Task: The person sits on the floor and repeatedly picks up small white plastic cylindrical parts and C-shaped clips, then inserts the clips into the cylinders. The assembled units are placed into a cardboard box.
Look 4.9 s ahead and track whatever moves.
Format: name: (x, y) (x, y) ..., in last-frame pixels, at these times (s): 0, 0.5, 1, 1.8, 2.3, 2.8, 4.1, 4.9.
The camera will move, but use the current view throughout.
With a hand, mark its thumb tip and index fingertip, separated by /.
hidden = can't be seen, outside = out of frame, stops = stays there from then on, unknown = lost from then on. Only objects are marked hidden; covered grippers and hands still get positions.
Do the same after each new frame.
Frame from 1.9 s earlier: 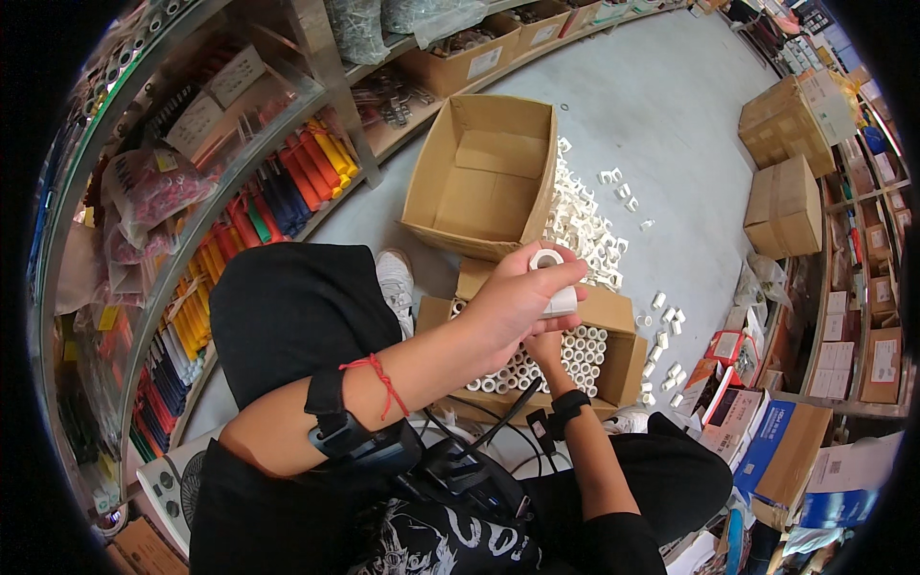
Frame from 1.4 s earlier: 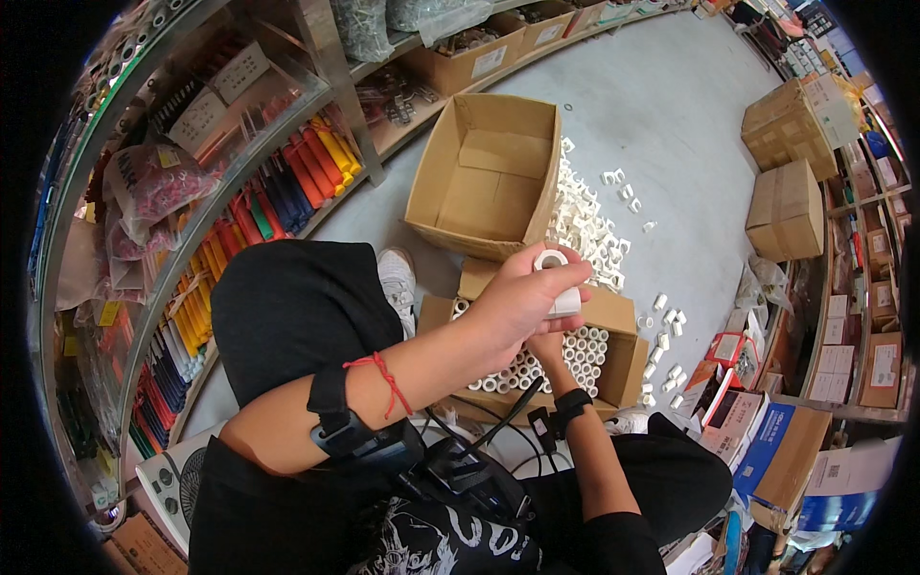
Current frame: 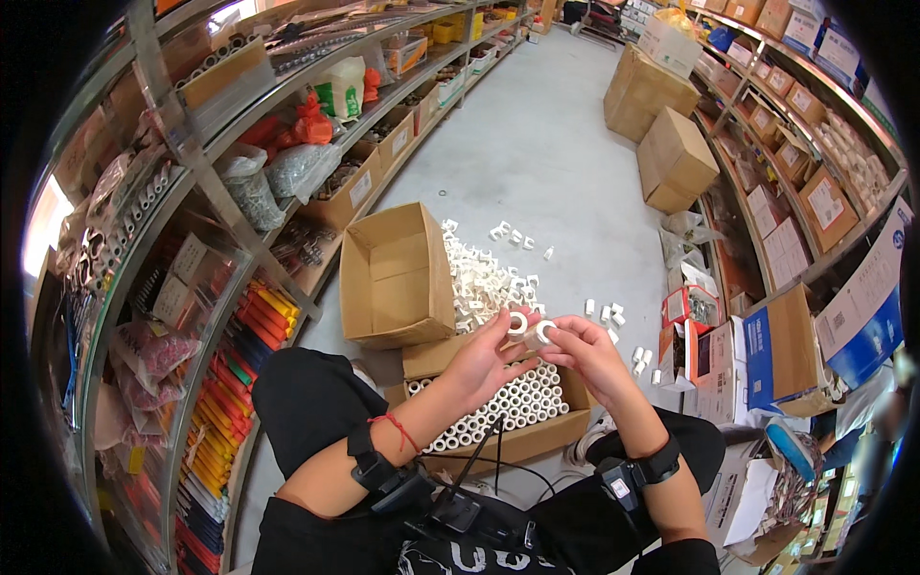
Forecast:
white plastic pipe fitting: (516, 323) (511, 322) (519, 345) (517, 399) (497, 415) (491, 421) (494, 418) hidden
white plastic pipe fitting: (542, 333) (534, 327) (542, 359) hidden hidden hidden hidden hidden
left hand: (500, 309)/(528, 310) (516, 320)/(527, 316) (536, 355)/(540, 348) (510, 349)/(500, 325) (501, 350)/(500, 336) (500, 353)/(499, 337) (496, 354)/(494, 338) (486, 339)/(490, 331)
right hand: (552, 329)/(546, 328) (541, 327)/(539, 327) (550, 356)/(540, 341) (519, 406)/(512, 399) (500, 423)/(494, 419) (498, 426)/(491, 412) (489, 419)/(494, 414) (572, 377)/(580, 374)

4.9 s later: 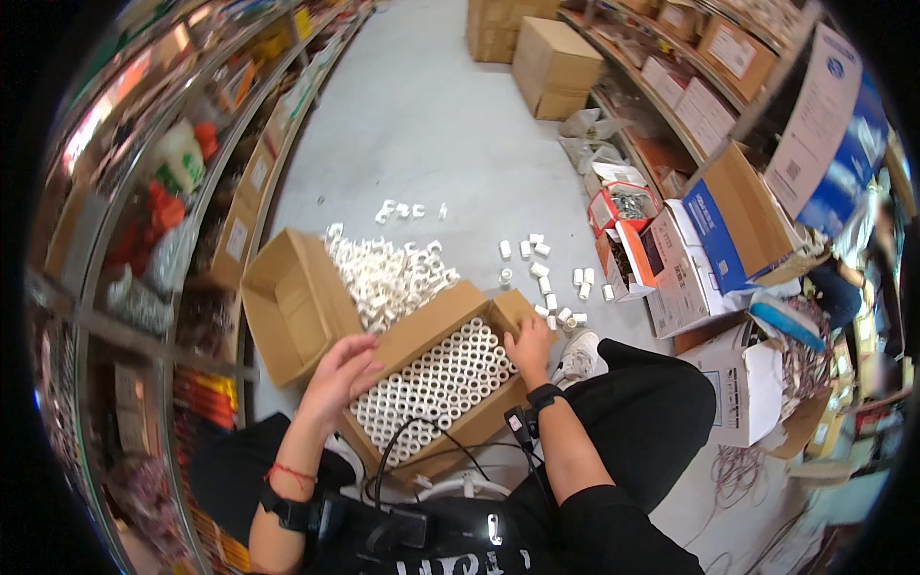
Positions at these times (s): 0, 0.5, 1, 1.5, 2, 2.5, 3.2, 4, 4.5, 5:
white plastic pipe fitting: hidden hidden hidden hidden hidden hidden hidden (541, 297) (455, 236) (359, 409)
white plastic pipe fitting: hidden hidden hidden hidden hidden hidden hidden hidden (476, 217) (454, 389)
white plastic pipe fitting: hidden hidden hidden hidden hidden hidden hidden hidden (482, 249) (460, 450)
white plastic pipe fitting: hidden hidden hidden hidden hidden hidden hidden hidden (495, 266) (434, 466)
left hand: (366, 353)/(373, 339) (334, 349)/(337, 343) (485, 293)/(484, 292) (506, 302)/(502, 303) (502, 298)/(498, 297) (458, 292)/(460, 291) (388, 310)/(392, 308) (301, 329)/(311, 318) (359, 342)/(375, 324) (362, 354)/(399, 338)
right hand: (510, 334)/(517, 327) (508, 335)/(532, 320) (522, 329)/(545, 316) (521, 317)/(542, 306) (525, 320)/(531, 307) (523, 321)/(531, 308) (521, 321)/(531, 308) (538, 304)/(547, 298) (475, 222)/(468, 225) (495, 403)/(423, 392)

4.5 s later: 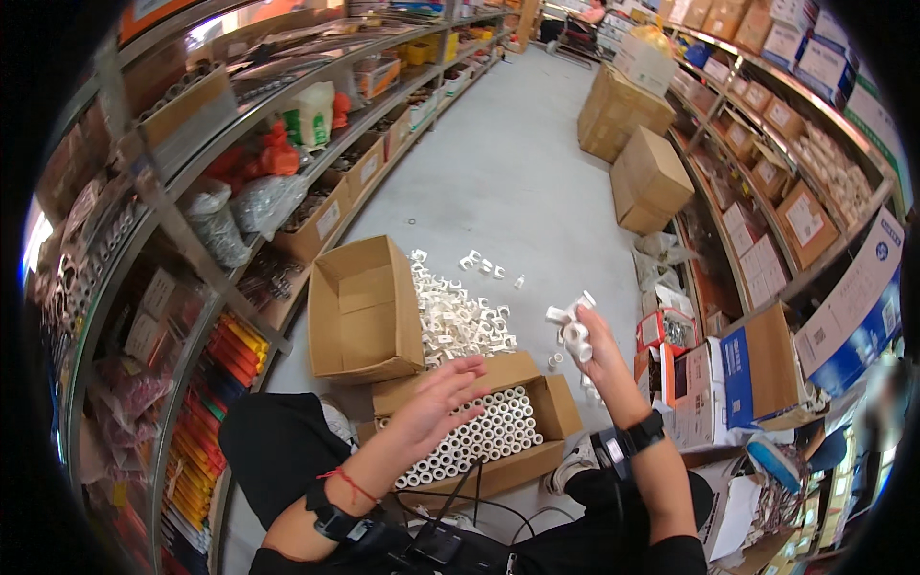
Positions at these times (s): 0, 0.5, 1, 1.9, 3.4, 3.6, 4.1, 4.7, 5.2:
white plastic pipe fitting: (558, 315) (503, 433) (497, 439) (472, 416) (465, 439) stops
white plastic pipe fitting: (581, 306) (601, 434) (594, 439) (464, 390) hidden (375, 368) (379, 368) (386, 369) (392, 370)
white plastic pipe fitting: (575, 333) (589, 478) (588, 483) hidden hidden (398, 381) (400, 382) (405, 384) (410, 385)
white plastic pipe fitting: (581, 351) (560, 488) hidden hidden hidden (401, 406) (404, 406) (409, 407) (414, 409)
left hand: (469, 375)/(480, 364) (477, 386)/(507, 384) (479, 385)/(514, 387) (455, 375)/(500, 381) unknown
right hand: (580, 311)/(569, 310) (627, 448)/(574, 432) (621, 456)/(570, 438) (466, 434)/(467, 399) (461, 440)/(459, 433) (460, 442)/(458, 431) (459, 443)/(459, 439) (458, 444)/(463, 438) (463, 442)/(469, 437)

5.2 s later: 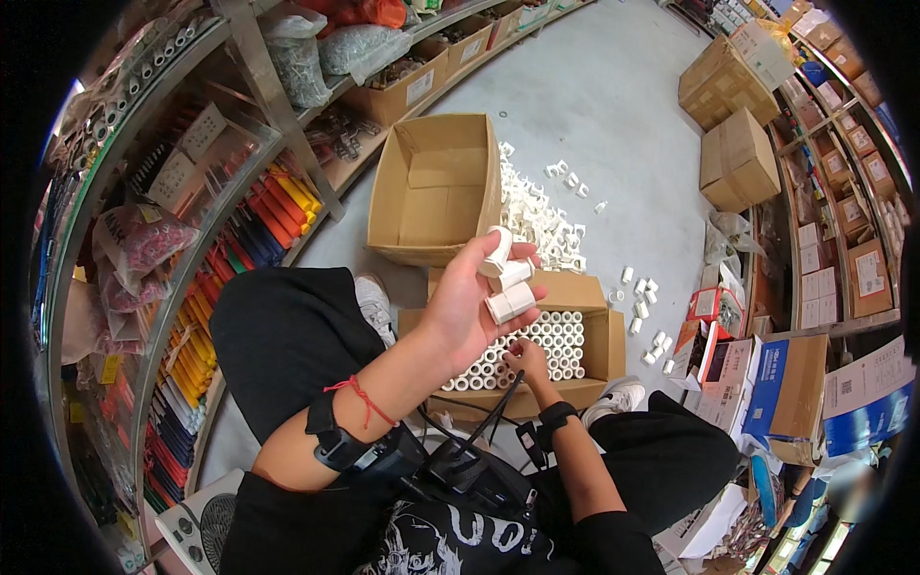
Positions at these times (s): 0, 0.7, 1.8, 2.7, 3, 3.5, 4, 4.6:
white plastic pipe fitting: (496, 252) (516, 254) (497, 257) (493, 259) (492, 260) (510, 273) (515, 305) (508, 301)
white plastic pipe fitting: (513, 275) (532, 279) (511, 341) (503, 358) (503, 358) hidden hidden hidden
white plastic pipe fitting: (510, 303) (516, 306) (500, 303) (497, 303) (496, 304) (490, 297) (487, 326) (485, 318)
left hand: (489, 236)/(531, 252) (511, 241)/(545, 258) (496, 243)/(526, 260) unknown
right hand: (505, 354)/(512, 350) (551, 264)/(549, 258) (506, 346)/(514, 335) (498, 356)/(505, 348) (496, 356)/(504, 346) (511, 319)/(514, 311) (515, 316)/(516, 301) (511, 308)/(513, 297)

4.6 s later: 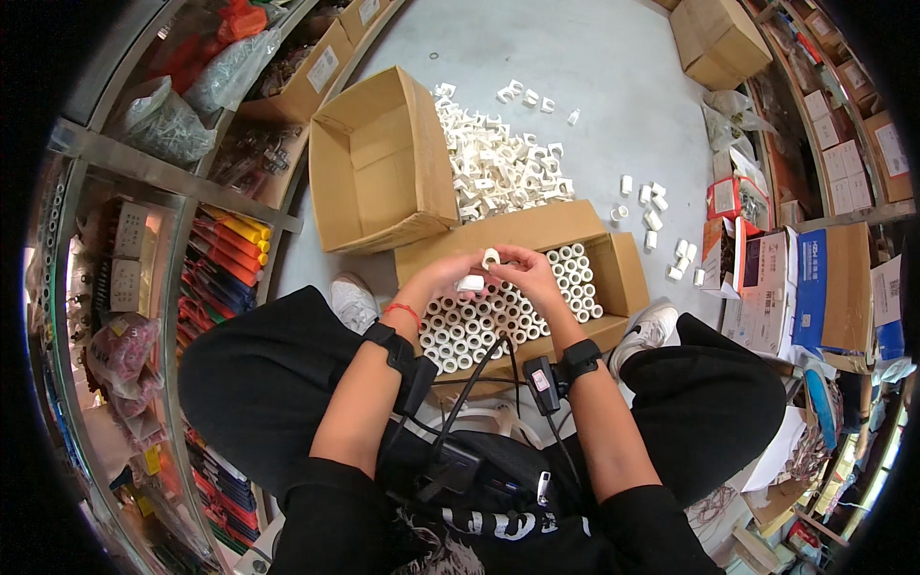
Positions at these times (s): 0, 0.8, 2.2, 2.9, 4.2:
white plastic pipe fitting: (470, 285) (437, 261) (507, 284) (506, 288) hidden
left hand: (485, 249)/(497, 271) (441, 243)/(450, 238) (454, 238)/(461, 223) (454, 236)/(463, 230) (421, 234)/(423, 233)
right hand: (494, 266)/(495, 251) (491, 277)/(494, 273) (506, 285)/(508, 276) (500, 289)/(502, 281) (654, 277)/(663, 267)

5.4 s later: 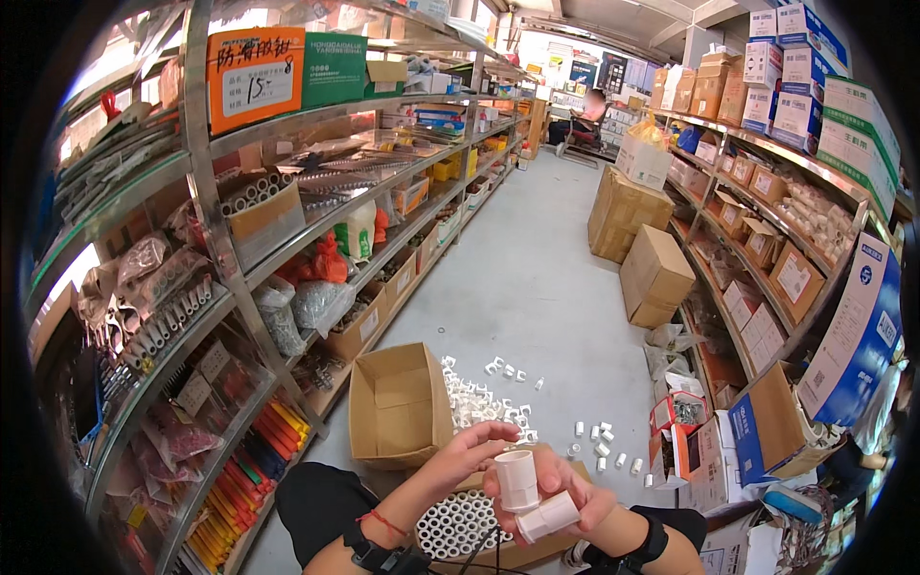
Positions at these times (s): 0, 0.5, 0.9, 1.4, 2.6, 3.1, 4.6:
white plastic pipe fitting: (516, 480) (505, 446) (522, 432) (527, 440) (524, 439) (525, 450) (524, 451)
white plastic pipe fitting: (548, 517) (516, 470) (532, 451) (538, 458) (541, 450) (538, 461) (541, 458)
left hand: (501, 443)/(515, 433) (502, 443)/(519, 426) (516, 477)/(521, 435) (516, 477)/(523, 439) (517, 468)/(518, 441) (521, 474)/(522, 453) (510, 471)/(504, 447)
right hand: (584, 528)/(550, 481) (530, 494)/(517, 471) (534, 475)/(525, 456) (539, 480)/(531, 455) (537, 455)/(531, 452) (528, 453)/(532, 463) (523, 443)/(528, 463)

